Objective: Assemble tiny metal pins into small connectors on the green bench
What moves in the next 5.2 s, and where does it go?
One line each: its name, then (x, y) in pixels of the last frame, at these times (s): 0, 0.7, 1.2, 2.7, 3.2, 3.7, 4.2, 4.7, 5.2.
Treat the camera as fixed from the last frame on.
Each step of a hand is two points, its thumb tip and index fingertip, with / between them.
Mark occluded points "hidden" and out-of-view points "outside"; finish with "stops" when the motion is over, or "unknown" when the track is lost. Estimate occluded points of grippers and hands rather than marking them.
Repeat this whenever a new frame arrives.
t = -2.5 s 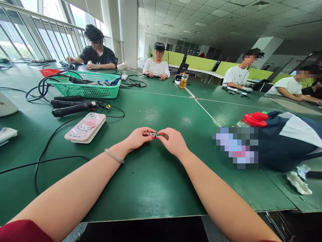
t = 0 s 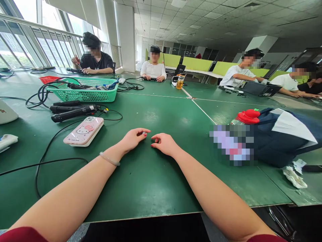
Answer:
left hand: (147, 134)/(149, 132) (147, 133)/(149, 132) (148, 137)/(151, 132) (150, 139)/(154, 134) (150, 139)/(155, 135) (150, 139)/(154, 135) stops
right hand: (152, 146)/(151, 140) (148, 147)/(147, 144) (152, 140)/(150, 138) (153, 138)/(152, 139) (153, 139)/(152, 140) (153, 138)/(152, 138) (153, 137)/(151, 139) (153, 136)/(153, 139) (151, 138)/(151, 140)

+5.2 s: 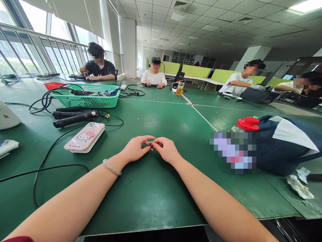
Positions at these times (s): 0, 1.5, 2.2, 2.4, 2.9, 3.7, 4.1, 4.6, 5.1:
small blue and silver connector: (150, 143) (139, 135) (142, 136) (142, 136) (144, 139) (145, 141) (147, 141) (148, 143) (149, 144)
tiny dark connector part: hidden (145, 152) (145, 152) (145, 152) (145, 152) (145, 152) (145, 152) (155, 143) hidden
left hand: (151, 147)/(155, 139) (145, 137)/(144, 133) (147, 137)/(147, 134) (147, 137)/(147, 134) (147, 142)/(149, 138) (148, 144)/(149, 140) (148, 144)/(149, 141) (149, 147)/(148, 143) (152, 149)/(151, 146)
right hand: (153, 144)/(152, 147) (190, 125)/(176, 126) (174, 127)/(161, 130) (158, 140)/(156, 138) (152, 149)/(150, 151) (154, 150)/(154, 152) (156, 148)/(155, 152) (157, 142)/(157, 145) (152, 144)/(153, 145)

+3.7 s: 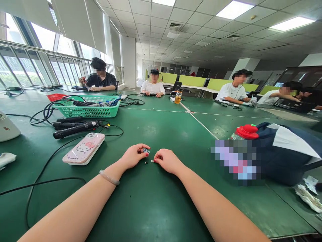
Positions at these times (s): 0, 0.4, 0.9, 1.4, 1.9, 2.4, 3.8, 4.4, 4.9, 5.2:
small blue and silver connector: (146, 151) (148, 151) (149, 152) (150, 154) (150, 154) (151, 156) (146, 148) (149, 150) (149, 151) (137, 139)
tiny dark connector part: (146, 162) (146, 162) (156, 152) hidden hidden hidden hidden hidden hidden hidden
left hand: (149, 153)/(150, 149) (149, 154)/(150, 150) (151, 157)/(149, 152) (153, 159)/(152, 155) (153, 159)/(152, 155) (153, 161)/(153, 156) (149, 150)/(149, 146) (150, 154)/(151, 149) (151, 154)/(152, 150) (140, 140)/(139, 138)
right hand: (155, 159)/(155, 162) (157, 158)/(157, 162) (158, 151)/(158, 154) (153, 154)/(154, 155) (153, 155)/(154, 155) (153, 157)/(156, 153) (150, 162)/(149, 163) (155, 150)/(153, 153) (155, 149)/(154, 149) (181, 137)/(178, 143)

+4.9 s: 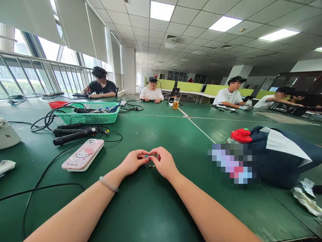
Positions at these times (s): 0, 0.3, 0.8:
small blue and silver connector: (147, 157) (135, 145) (138, 149)
left hand: (149, 160)/(150, 156) (138, 146)/(137, 144) (141, 150)/(140, 147)
right hand: (153, 155)/(152, 155) (178, 143)/(175, 148) (177, 141)/(180, 153)

